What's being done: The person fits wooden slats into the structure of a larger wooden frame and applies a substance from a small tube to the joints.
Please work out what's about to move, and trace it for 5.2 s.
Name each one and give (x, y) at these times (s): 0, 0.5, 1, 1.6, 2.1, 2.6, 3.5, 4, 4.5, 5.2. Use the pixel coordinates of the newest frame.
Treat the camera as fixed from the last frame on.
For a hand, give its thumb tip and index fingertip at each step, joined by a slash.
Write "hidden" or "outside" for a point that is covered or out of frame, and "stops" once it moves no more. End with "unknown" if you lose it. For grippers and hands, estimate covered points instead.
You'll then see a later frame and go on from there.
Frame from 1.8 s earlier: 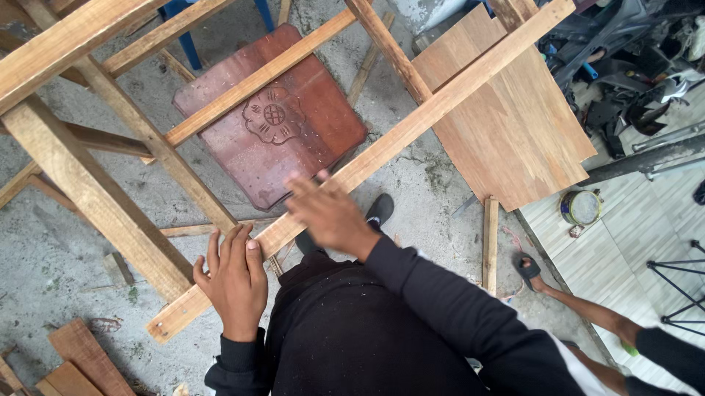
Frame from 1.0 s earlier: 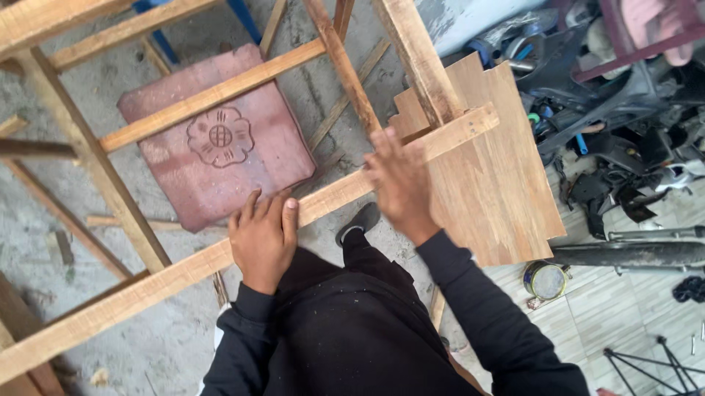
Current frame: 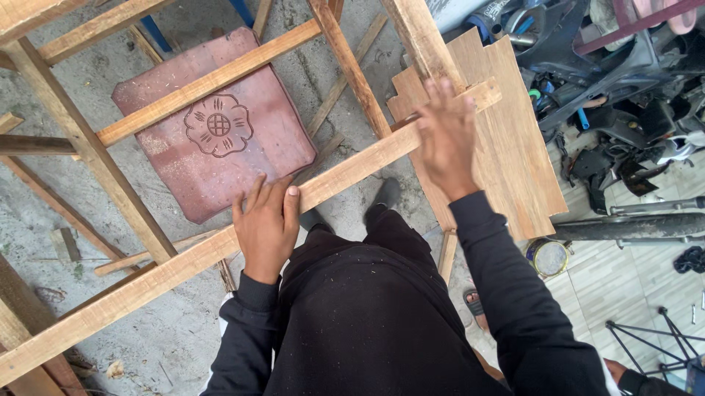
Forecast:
small folded piece of sandpaper: hidden hidden hidden hidden hidden hidden (359, 151) (352, 156) (342, 136) (343, 112)
left hand: (292, 188)/(289, 177) (380, 162)/(369, 151) (396, 139)/(390, 141) (383, 148)/(388, 175) (385, 114)/(394, 147) (348, 115)/(347, 136) (365, 162)/(370, 166) (358, 155)/(360, 161) (355, 160)/(349, 164) (361, 171)/(343, 192)
right hand: (421, 120)/(412, 110) (432, 125)/(420, 110) (462, 122)/(449, 104) (424, 121)/(399, 117) (419, 87)/(416, 86) (386, 97)/(380, 98) (352, 150)/(351, 146) (350, 150)/(350, 145) (339, 128)/(338, 127) (341, 116)/(340, 118)

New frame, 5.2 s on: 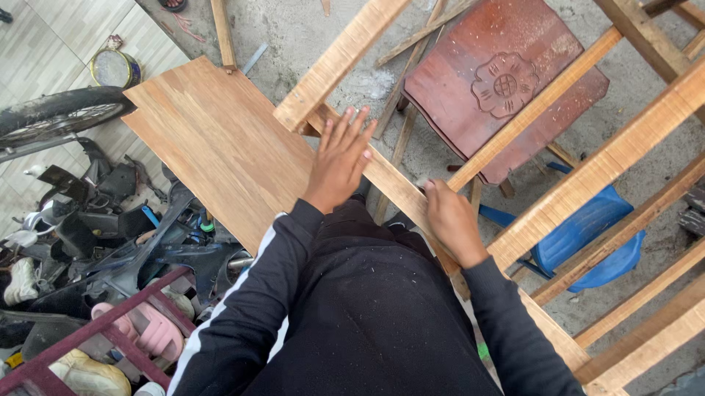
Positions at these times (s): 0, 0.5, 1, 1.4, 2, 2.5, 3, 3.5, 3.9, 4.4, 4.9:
small folded piece of sandpaper: (423, 189) (394, 145) (423, 163) (506, 222) (503, 232) (552, 234) (549, 238) (571, 233) (564, 229) (539, 218) (531, 221)
left hand: (371, 149)/(375, 117) (370, 143)/(375, 110) (399, 154)/(396, 151) (406, 159)/(399, 156) (486, 197)/(498, 176) (532, 214)/(554, 186) (540, 215)/(565, 188) (540, 207)/(566, 189) (535, 205)/(566, 186) (540, 194)/(552, 176) (529, 195)/(543, 178)
right hand: (423, 183)/(421, 185) (397, 150)/(399, 144) (427, 169)/(430, 163) (496, 229)/(502, 224) (499, 238)/(501, 232) (558, 232)/(565, 219) (564, 237)/(561, 224) (569, 246)/(557, 228) (561, 247)/(558, 210) (549, 229)/(535, 215) (543, 231)/(530, 210)

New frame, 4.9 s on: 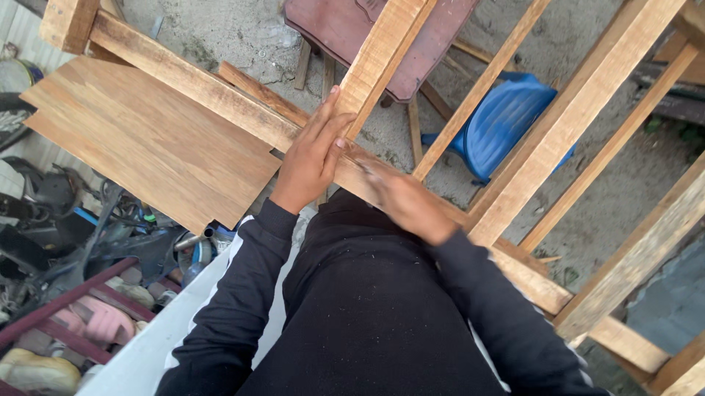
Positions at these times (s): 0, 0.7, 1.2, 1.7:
small folded piece of sandpaper: (365, 168) (386, 168) (377, 158) (369, 155)
left hand: (342, 137)/(352, 115) (339, 128)/(346, 101) (350, 138)/(352, 102) (354, 154)/(363, 146)
right hand: (374, 177)/(365, 157) (384, 173)/(386, 167) (385, 162)/(383, 171) (379, 166)/(374, 156)

